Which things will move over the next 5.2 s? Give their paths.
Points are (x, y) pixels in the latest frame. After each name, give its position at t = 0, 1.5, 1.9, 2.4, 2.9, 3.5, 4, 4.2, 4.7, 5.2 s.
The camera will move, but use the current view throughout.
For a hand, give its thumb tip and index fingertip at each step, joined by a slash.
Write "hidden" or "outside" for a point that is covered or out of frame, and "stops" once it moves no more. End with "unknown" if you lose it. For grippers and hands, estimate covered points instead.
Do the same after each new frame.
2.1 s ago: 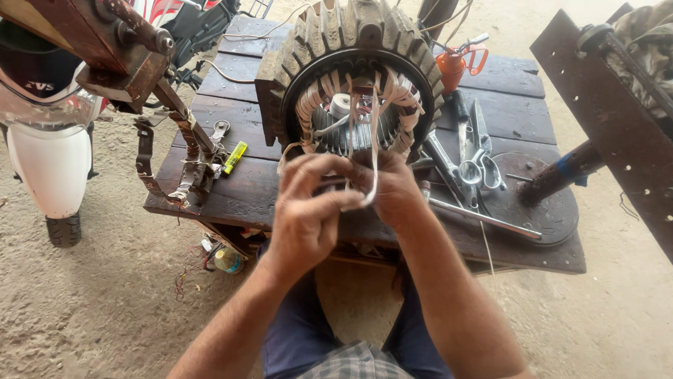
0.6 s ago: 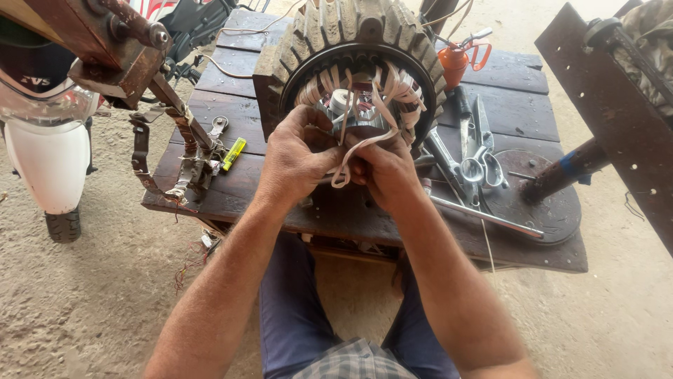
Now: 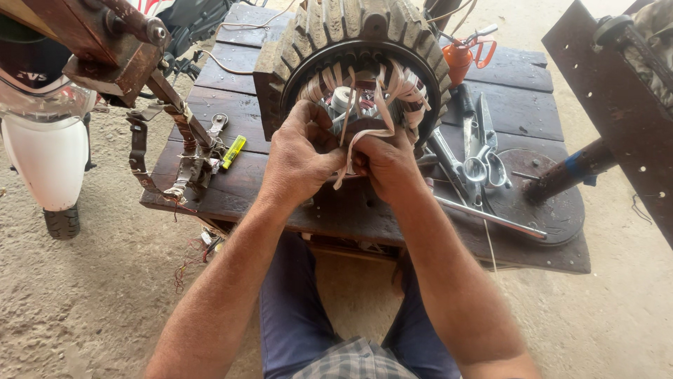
white cotton binding tape: (360, 137) (376, 199) (373, 200) (374, 202) (372, 202) (380, 205) (379, 204) (380, 203) (384, 193) (377, 193)
left hand: (350, 151)/(331, 124) (347, 167)/(337, 141) (351, 172)/(330, 138) (348, 170)/(335, 141) (351, 149)/(341, 120) (348, 152)/(350, 130) (350, 152)/(352, 127) (349, 153)/(348, 123) (344, 154)/(343, 128) (344, 154)/(342, 125)
right hand: (356, 139)/(355, 133) (360, 142)/(351, 139) (359, 150)/(353, 144) (361, 155)/(353, 155) (364, 157)/(355, 157) (369, 156)/(355, 155) (373, 158)/(359, 159) (368, 156)/(357, 161) (355, 164)/(355, 156) (364, 160)/(365, 150)

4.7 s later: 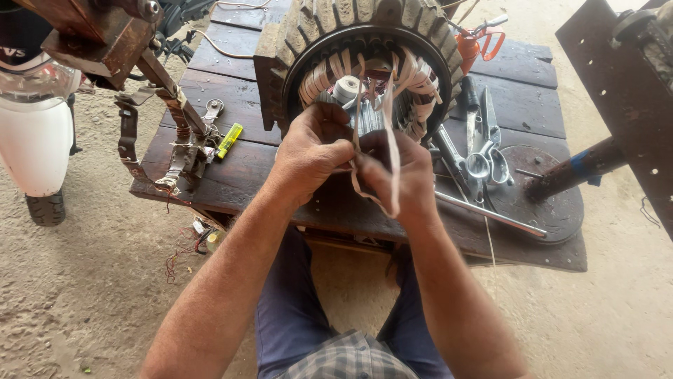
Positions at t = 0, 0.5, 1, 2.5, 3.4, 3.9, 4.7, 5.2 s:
white cotton binding tape: (389, 189) (382, 189) (373, 184) (384, 180) (380, 176) (363, 168) (354, 157) (354, 156)
left hand: (348, 147)/(347, 119) (349, 147)/(347, 117) (350, 149)/(349, 117) (357, 140)/(363, 137) (362, 149)/(366, 123) (363, 143)/(368, 145) (352, 148)/(356, 143) (344, 150)/(356, 150)
right hand: (361, 158)/(360, 150) (369, 154)/(371, 144) (365, 154)/(367, 142) (375, 157)/(359, 144) (376, 149)/(366, 145) (369, 154)/(376, 150) (371, 128)/(366, 123) (367, 129)/(358, 117)

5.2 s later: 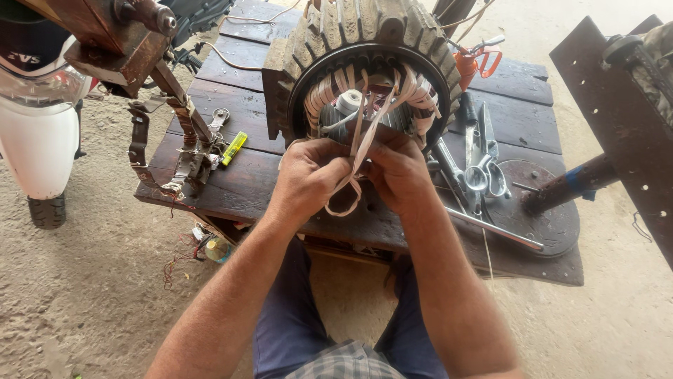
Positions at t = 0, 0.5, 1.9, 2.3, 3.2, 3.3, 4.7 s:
white cotton binding tape: (355, 166) (356, 170) (336, 147) (326, 148) (381, 181) (378, 175) (361, 164)
left hand: (346, 161)/(357, 161) (351, 165)/(352, 165) (337, 143)/(333, 141) (321, 156)/(325, 154) (350, 173)/(364, 165) (339, 146)/(357, 134) (351, 142)/(336, 115)
right hand: (368, 141)/(360, 129) (366, 147)/(363, 138) (377, 137)/(360, 142) (350, 144)/(340, 141) (359, 149)/(354, 148) (357, 150)/(351, 153) (364, 148)/(350, 151)

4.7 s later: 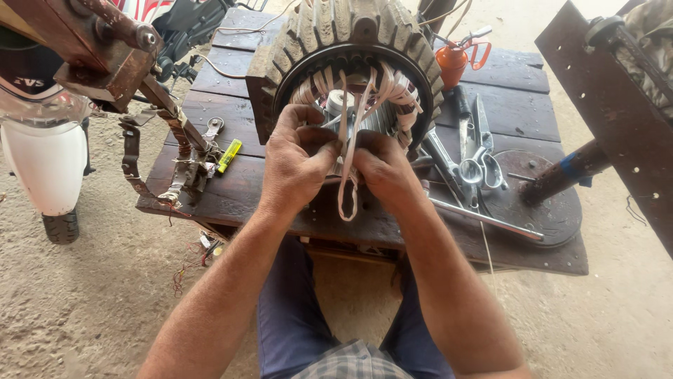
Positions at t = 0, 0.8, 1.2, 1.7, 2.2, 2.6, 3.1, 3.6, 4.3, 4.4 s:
white cotton binding tape: (348, 163) (343, 145) (338, 140) (346, 135) (352, 133) (361, 122) (418, 103) (370, 94) (355, 105) (354, 106)
left hand: (336, 142)/(320, 116) (330, 144)/(323, 125) (313, 134)/(337, 117) (336, 120)/(339, 116) (336, 136)/(340, 126) (333, 127)/(333, 119) (331, 116)/(332, 113) (332, 107)/(329, 102) (332, 122)/(329, 115) (333, 123)/(330, 116)
right hand: (350, 147)/(338, 151) (349, 131)/(340, 125) (349, 136)/(341, 131) (353, 137)/(347, 137) (364, 129)/(366, 116) (362, 122)/(355, 110) (464, 117)/(452, 121) (407, 126)/(426, 117) (369, 99)/(381, 106) (370, 102)/(381, 106)

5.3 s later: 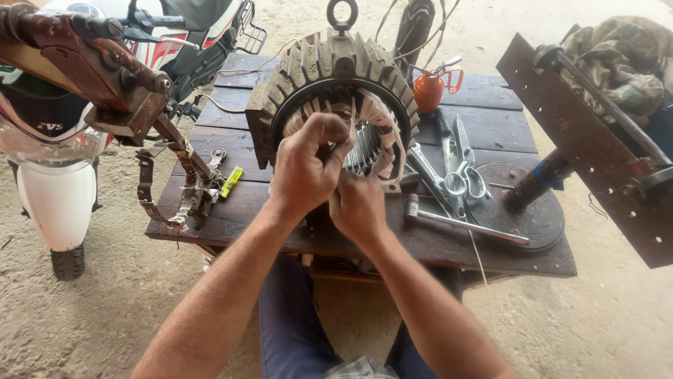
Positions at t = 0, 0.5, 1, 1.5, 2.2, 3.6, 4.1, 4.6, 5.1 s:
white cotton binding tape: (350, 142) (361, 215) (383, 232) (420, 199) (389, 164) (376, 170) (377, 171) (407, 112) (419, 88)
metal mallet with red tip: (461, 224) (461, 224) (461, 224) (461, 224) (451, 187) (379, 123) (400, 114) (430, 227) (402, 196)
left hand: (351, 142)/(343, 130) (347, 111)/(332, 45) (345, 101)/(355, 81) (359, 187)/(353, 182) (374, 176)/(376, 177) (368, 180)/(365, 179) (366, 176)/(364, 177) (416, 59)/(403, 76) (424, 28)/(416, 41)
right hand: (338, 178)/(339, 182) (335, 226)/(337, 217) (370, 256)/(369, 247) (470, 228)/(481, 198) (446, 188)/(448, 194) (371, 120)/(382, 125) (390, 114)/(398, 121) (418, 236)/(407, 226) (386, 195)/(386, 198)

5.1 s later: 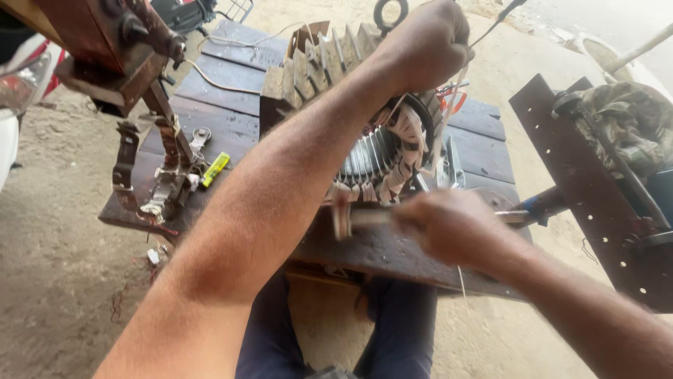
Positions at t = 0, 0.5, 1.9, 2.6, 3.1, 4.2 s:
white cotton binding tape: (448, 111) (454, 95) (451, 102) (454, 94) (418, 167) (424, 216)
metal mallet with red tip: (415, 218) (454, 162) (443, 194) (414, 216) (436, 186) (488, 234)
left hand: (468, 52)/(455, 62) (460, 47)/(456, 59) (479, 44)/(468, 53) (475, 36)/(466, 47) (392, 196)/(401, 193) (473, 123)/(461, 129)
right hand: (400, 215)/(398, 218) (426, 194)/(428, 205) (400, 191)/(414, 195) (404, 218)/(419, 214) (426, 190)/(442, 189) (479, 236)/(476, 233)

